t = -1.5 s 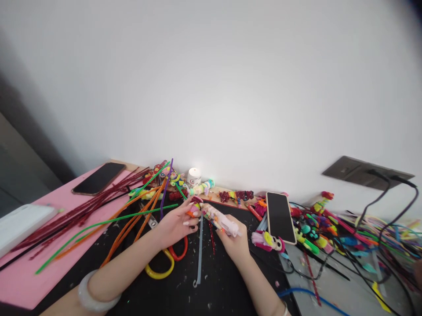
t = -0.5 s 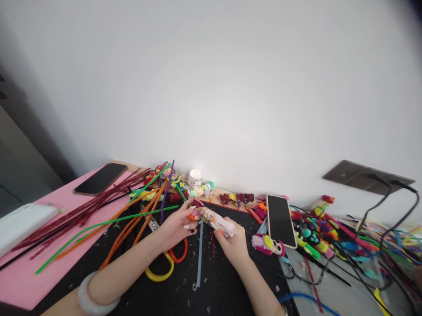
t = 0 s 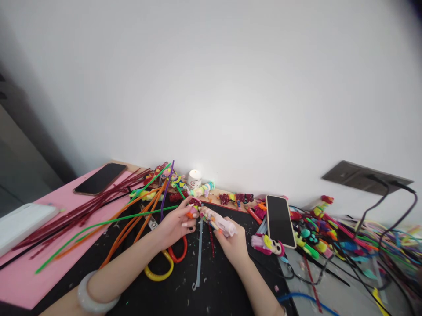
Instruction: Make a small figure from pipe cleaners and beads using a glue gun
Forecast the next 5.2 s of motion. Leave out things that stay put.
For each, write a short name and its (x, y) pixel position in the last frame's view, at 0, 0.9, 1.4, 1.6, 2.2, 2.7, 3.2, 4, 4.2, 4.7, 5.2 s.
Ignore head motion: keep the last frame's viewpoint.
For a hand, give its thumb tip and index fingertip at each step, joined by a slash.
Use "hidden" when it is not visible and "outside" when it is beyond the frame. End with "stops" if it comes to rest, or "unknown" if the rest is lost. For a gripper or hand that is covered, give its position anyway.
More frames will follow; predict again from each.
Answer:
pale pink glue gun: (219, 222) (220, 214) stops
pink, maroon and orange pipe cleaner figure: (194, 208) (192, 205) (203, 219) (204, 219) (206, 221) (207, 222) (206, 222) (205, 222) (205, 222) (203, 224) (203, 225)
left hand: (197, 206)/(195, 194) (198, 206)/(190, 191) (208, 221)/(202, 197) (208, 221)/(204, 198) (208, 224)/(205, 201) (210, 226)/(207, 203) (209, 223)/(204, 202) (210, 225)/(204, 200) (211, 225)/(204, 201) (206, 233)/(200, 202) (202, 236)/(200, 202)
right hand: (217, 227)/(218, 233) (226, 225)/(222, 209) (213, 229)/(215, 231) (213, 226)/(216, 229) (214, 226)/(215, 228) (214, 227)/(214, 229) (214, 228)/(213, 221) (214, 229)/(210, 220) (214, 229)/(210, 220) (214, 229)/(211, 220) (213, 231)/(208, 218)

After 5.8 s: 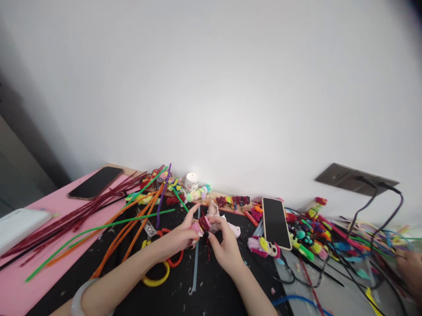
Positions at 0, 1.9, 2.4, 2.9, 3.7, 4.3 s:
right hand: (210, 233)/(206, 222) (210, 232)/(208, 222) (209, 231)/(208, 222) (207, 229)/(208, 217) (209, 231)/(208, 215) (208, 231)/(207, 213)

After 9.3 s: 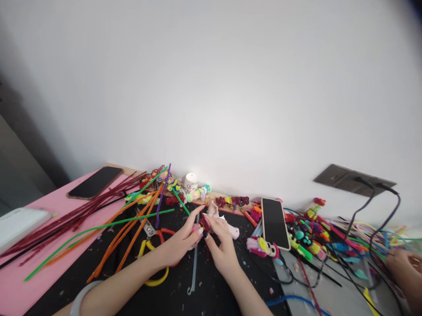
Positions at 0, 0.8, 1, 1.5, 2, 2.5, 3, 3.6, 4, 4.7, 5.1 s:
left hand: (207, 225)/(204, 207) (207, 225)/(205, 207) (207, 224)/(205, 207) (206, 225)/(203, 208) (204, 225)/(205, 204) (204, 225)/(204, 205) (205, 222)/(200, 198) (203, 223)/(200, 199) (201, 224)/(201, 200) (176, 201)/(178, 182) (172, 201)/(178, 183)
right hand: (205, 231)/(200, 215) (205, 231)/(201, 215) (205, 232)/(201, 215) (205, 232)/(200, 215) (205, 230)/(201, 214) (206, 232)/(200, 213) (203, 229)/(199, 209) (205, 227)/(199, 209) (197, 232)/(201, 208) (203, 225)/(209, 206) (202, 226)/(208, 206)

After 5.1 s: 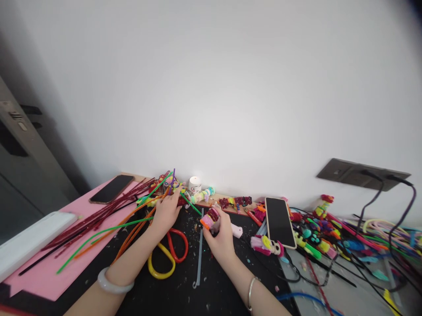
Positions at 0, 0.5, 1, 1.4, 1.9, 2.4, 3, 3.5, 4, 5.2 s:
pink, maroon and orange pipe cleaner figure: (209, 219) (209, 218) (210, 218) (209, 218) (209, 218) (192, 239) (215, 217) (216, 207) (209, 214) hidden
coiled maroon pipe cleaner piece: (181, 201) (181, 201) (177, 199) (179, 205) (181, 209) (178, 206) (186, 209) (198, 222) (198, 224) hidden
left hand: (178, 203)/(183, 187) (180, 202)/(185, 186) (180, 198)/(179, 185) (185, 202)/(189, 193) (181, 193)/(192, 195) (189, 201)/(189, 195) (192, 209)/(193, 194) (202, 225)/(207, 205) (204, 224)/(208, 205) (206, 240)/(205, 205)
right hand: (207, 226)/(211, 207) (206, 225)/(211, 207) (205, 225)/(211, 206) (206, 225)/(211, 207) (206, 226)/(210, 207) (194, 247)/(189, 222) (210, 224)/(216, 205) (213, 212)/(217, 199) (209, 219)/(209, 203) unknown

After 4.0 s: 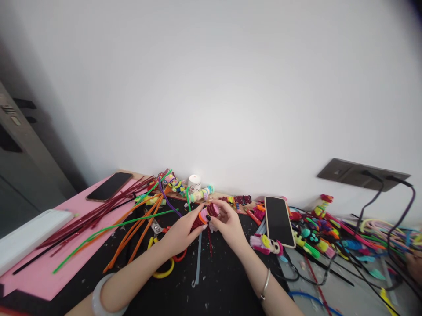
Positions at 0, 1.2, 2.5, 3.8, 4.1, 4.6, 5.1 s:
pink, maroon and orange pipe cleaner figure: (208, 213) hidden (217, 235) (213, 233) (210, 235) (209, 232) (211, 228)
coiled maroon pipe cleaner piece: (197, 223) hidden (182, 215) (182, 215) (182, 215) (182, 215) hidden
left hand: (204, 224)/(207, 204) (205, 239)/(204, 204) (208, 247)/(209, 210) (206, 247)/(213, 215) (206, 241)/(214, 216) (204, 237)/(213, 216) (196, 228)/(208, 215)

